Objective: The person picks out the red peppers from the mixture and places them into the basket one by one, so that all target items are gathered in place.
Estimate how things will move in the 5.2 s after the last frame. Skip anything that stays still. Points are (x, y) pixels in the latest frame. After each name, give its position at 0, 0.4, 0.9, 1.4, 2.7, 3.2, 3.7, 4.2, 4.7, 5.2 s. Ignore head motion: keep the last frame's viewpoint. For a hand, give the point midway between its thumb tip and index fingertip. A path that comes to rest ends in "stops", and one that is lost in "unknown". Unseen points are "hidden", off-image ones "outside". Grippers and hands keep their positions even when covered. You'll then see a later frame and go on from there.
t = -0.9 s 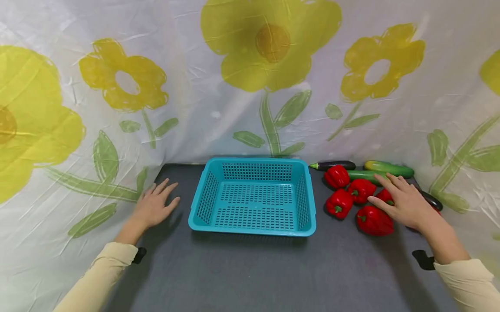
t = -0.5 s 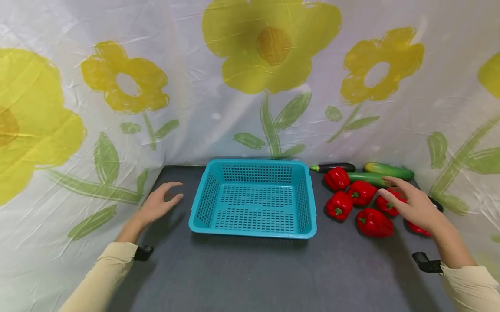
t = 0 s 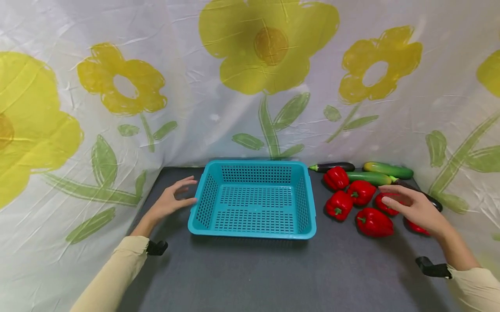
red bell pepper: (374, 223) (374, 223) (374, 223) (373, 222) (357, 200) (345, 191) (335, 186) (323, 182) (310, 175) (293, 171)
left hand: (190, 191) (196, 190) stops
right hand: (370, 195) (367, 211) (363, 215) (362, 218) (351, 196) (340, 187) (329, 181) (318, 176) (304, 170) (288, 166)

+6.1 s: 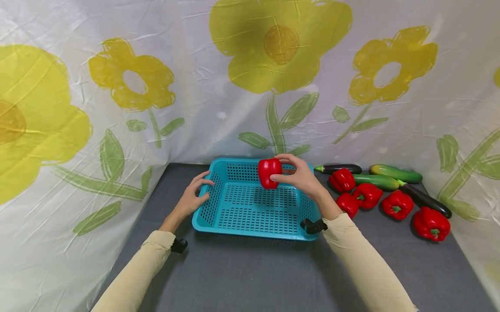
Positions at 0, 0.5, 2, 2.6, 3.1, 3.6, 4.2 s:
red bell pepper: (270, 173) (259, 174) (244, 191) stops
right hand: (265, 167) (254, 167) (239, 183) (245, 179) (257, 172) (273, 169) (290, 172)

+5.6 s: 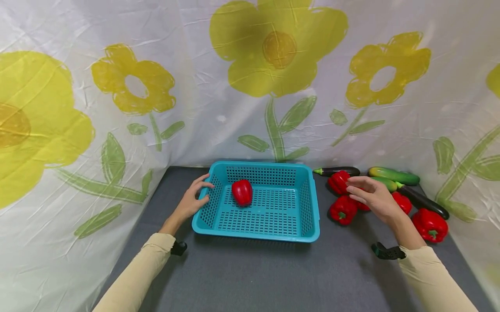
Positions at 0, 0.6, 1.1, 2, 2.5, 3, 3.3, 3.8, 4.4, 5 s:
right hand: (338, 185) (340, 196) (337, 201) (332, 204) stops

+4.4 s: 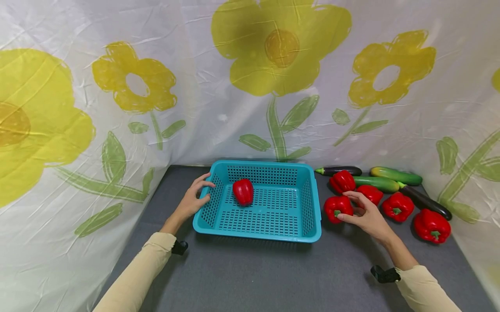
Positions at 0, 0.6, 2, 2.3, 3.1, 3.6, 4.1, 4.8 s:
red bell pepper: (338, 210) (339, 209) (334, 192) (328, 189) (305, 185) (292, 179) (286, 176) (279, 179)
right hand: (331, 203) (331, 203) (327, 190) (322, 187) (299, 184) (287, 174) (282, 169) (275, 170)

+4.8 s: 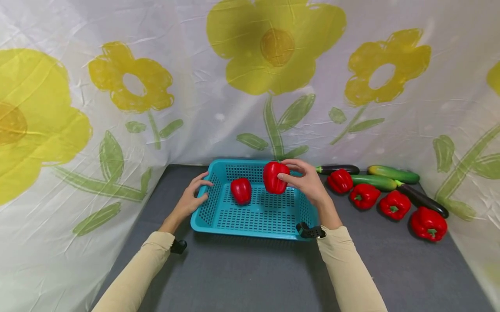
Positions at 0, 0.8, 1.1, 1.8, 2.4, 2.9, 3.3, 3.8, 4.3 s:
red bell pepper: (276, 178) (266, 179) (264, 181) (262, 186) stops
right hand: (272, 169) (261, 171) (259, 172) (255, 177) (256, 180) (255, 181) (255, 181) (258, 179) (265, 172)

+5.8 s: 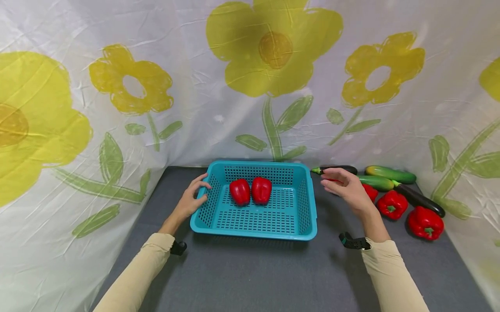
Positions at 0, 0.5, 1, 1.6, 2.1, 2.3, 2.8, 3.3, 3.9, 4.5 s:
red bell pepper: (366, 194) (366, 194) (366, 194) (366, 194) (366, 194) (360, 196) (359, 197) (357, 197) (356, 196) (354, 195)
right hand: (314, 178) (334, 178) (345, 178) (348, 180) (345, 184) (345, 185) (343, 190) (343, 190) (344, 187) (345, 185)

